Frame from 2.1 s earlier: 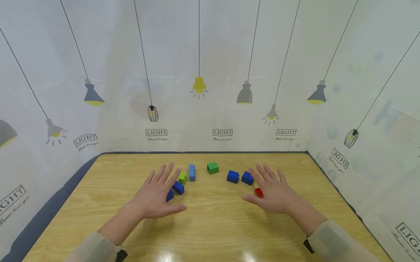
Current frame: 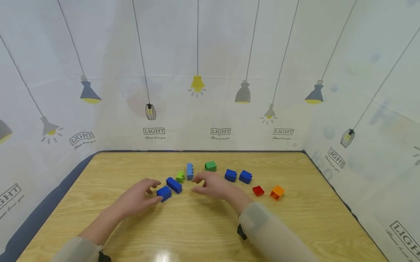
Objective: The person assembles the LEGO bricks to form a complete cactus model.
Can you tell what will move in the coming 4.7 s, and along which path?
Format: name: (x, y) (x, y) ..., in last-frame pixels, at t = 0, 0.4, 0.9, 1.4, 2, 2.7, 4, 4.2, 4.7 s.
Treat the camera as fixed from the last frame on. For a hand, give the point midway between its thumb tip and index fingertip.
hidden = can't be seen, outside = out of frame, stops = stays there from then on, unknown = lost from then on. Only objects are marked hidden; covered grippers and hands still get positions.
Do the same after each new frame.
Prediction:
dark blue square brick: (164, 194) (165, 193) (164, 193) (164, 193) (167, 193) (179, 195) (206, 208) (206, 209) (210, 208)
long dark blue brick: (174, 185) (174, 185) (173, 185) (174, 186) (186, 192) (211, 198) (226, 206) (229, 204) (233, 199)
left hand: (165, 189) (168, 189) (169, 190) (169, 191) (171, 191) (183, 191) (206, 204) (207, 205) (210, 204)
right hand: (193, 183) (183, 184) (181, 184) (181, 186) (193, 192) (216, 198) (225, 202) (228, 200) (234, 195)

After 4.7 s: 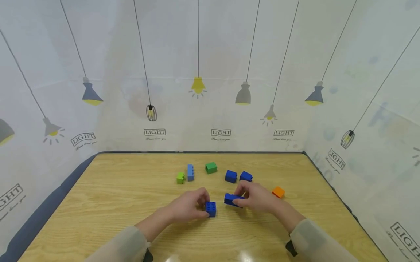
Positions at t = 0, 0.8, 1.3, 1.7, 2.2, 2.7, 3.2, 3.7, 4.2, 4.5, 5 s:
long dark blue brick: (234, 200) (224, 199) (218, 202) stops
right hand: (234, 196) (222, 193) (214, 199) (213, 199) (213, 200) (213, 200) (215, 198) stops

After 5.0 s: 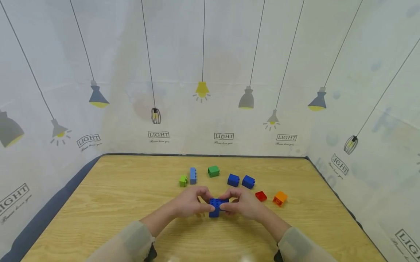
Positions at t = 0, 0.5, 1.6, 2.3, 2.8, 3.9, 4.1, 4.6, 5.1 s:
lime green square brick: (184, 181) (184, 181) (184, 181) (184, 179) (182, 180) (178, 182) (177, 182) (185, 183) (195, 188)
left hand: (214, 201) (214, 201) (179, 181) (186, 177) (187, 179) (182, 179) (182, 179) (189, 181) (199, 186)

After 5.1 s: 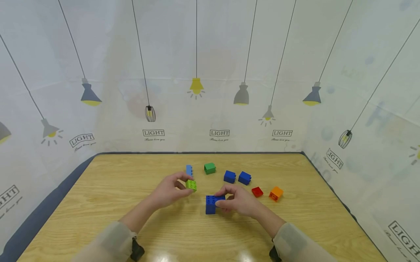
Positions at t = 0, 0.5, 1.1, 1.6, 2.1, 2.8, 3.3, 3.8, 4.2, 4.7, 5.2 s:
lime green square brick: (191, 186) (200, 189) (210, 197) stops
left hand: (195, 183) (202, 187) (210, 194) (211, 195) (211, 195) (211, 195) (211, 195) (211, 196) (200, 184) (193, 170) (193, 170)

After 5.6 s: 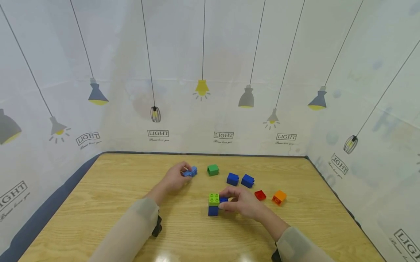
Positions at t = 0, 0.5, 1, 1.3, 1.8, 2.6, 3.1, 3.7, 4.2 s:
long light blue brick: (190, 172) (188, 174) (192, 176) (194, 178) (203, 187) (209, 194) stops
left hand: (193, 172) (193, 170) (197, 175) (201, 177) (211, 184) (216, 189) stops

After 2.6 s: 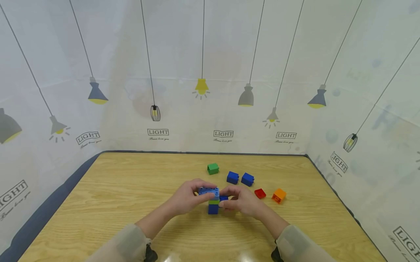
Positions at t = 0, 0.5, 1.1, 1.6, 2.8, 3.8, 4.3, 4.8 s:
left hand: (216, 188) (217, 190) (217, 190) (217, 190) (217, 190) (211, 176) (208, 166) (213, 164)

